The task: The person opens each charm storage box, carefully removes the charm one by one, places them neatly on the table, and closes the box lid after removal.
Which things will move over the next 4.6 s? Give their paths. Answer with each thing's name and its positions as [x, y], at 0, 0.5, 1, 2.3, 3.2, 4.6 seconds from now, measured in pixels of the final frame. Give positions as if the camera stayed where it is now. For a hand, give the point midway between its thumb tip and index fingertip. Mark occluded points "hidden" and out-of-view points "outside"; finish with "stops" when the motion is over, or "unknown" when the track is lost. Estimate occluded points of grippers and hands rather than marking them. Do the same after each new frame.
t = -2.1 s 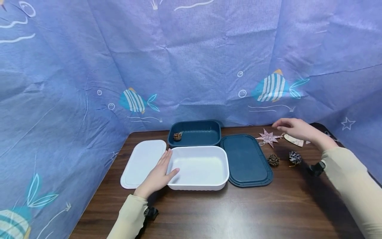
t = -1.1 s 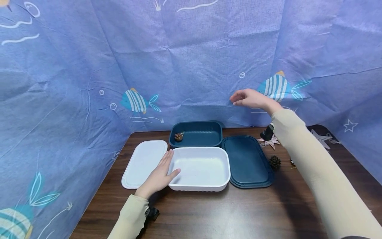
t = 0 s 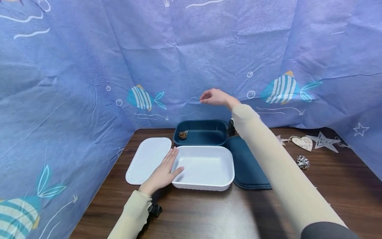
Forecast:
golden-brown pinecone charm: [183, 135] [183, 135] [183, 135] [183, 135] [184, 131] [200, 94]
right hand: [201, 101] [186, 112] [179, 124] [181, 136] [183, 131] [199, 94]

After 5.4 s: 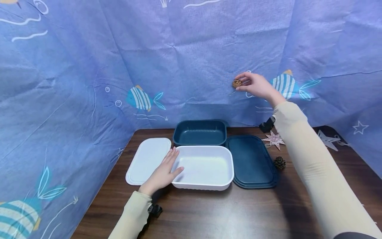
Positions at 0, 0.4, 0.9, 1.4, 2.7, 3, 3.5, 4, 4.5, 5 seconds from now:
golden-brown pinecone charm: [237, 84] [256, 80] [280, 79] [300, 86] [326, 126] [335, 137] [339, 146] [336, 153] [332, 160] [332, 160]
right hand: [236, 83] [256, 77] [281, 76] [302, 83] [328, 126] [335, 137] [339, 147] [335, 155] [332, 161] [333, 161]

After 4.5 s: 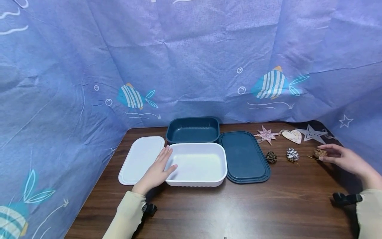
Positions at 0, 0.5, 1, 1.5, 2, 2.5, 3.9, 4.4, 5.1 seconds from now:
right hand: [320, 154] [321, 155] [322, 153] [321, 152] [319, 152] [323, 144] [232, 122] [184, 139] [148, 167]

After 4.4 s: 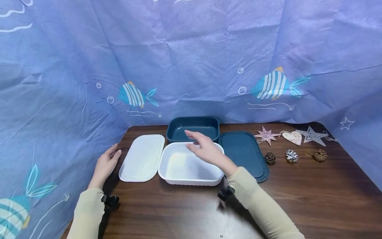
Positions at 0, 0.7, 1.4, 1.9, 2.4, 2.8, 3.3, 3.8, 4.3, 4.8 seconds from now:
white box lid: [143, 157] [143, 157] [143, 157] [142, 158] [142, 158] [139, 158] [134, 157] [123, 141] [137, 132] [148, 126]
left hand: [116, 148] [119, 153] [123, 157] [124, 158] [123, 159] [119, 161] [112, 159] [96, 144] [110, 133] [123, 126]
right hand: [184, 139] [147, 165] [138, 186] [144, 187] [145, 188] [146, 189] [144, 185] [139, 171] [154, 150] [165, 141]

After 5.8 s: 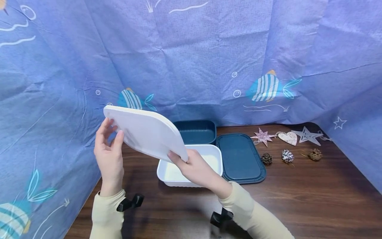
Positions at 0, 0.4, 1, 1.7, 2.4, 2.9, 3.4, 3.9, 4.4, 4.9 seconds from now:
white box lid: [147, 133] [155, 136] [169, 140] [182, 147] [185, 158] [186, 161] [189, 160] stops
left hand: [114, 125] [115, 125] [128, 129] [147, 133] [158, 144] [162, 148] [167, 148] stops
right hand: [164, 154] [173, 153] [197, 138] [213, 126] [211, 141] [211, 145] [214, 146] stops

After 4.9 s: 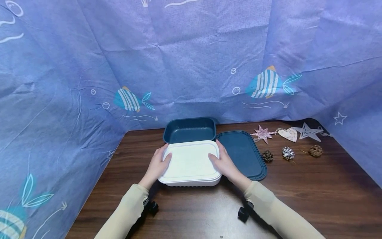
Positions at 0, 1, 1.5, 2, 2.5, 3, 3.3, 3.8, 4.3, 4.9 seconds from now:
white storage box: [190, 184] [191, 185] [188, 189] [187, 189] [187, 190] [176, 192] stops
left hand: [169, 149] [171, 148] [170, 150] [169, 151] [174, 152] [197, 158] [217, 164] [246, 172] [257, 183] [255, 188]
right hand: [214, 147] [214, 147] [210, 151] [209, 152] [212, 148] [240, 133] [254, 131] [258, 131] [254, 135] [251, 137]

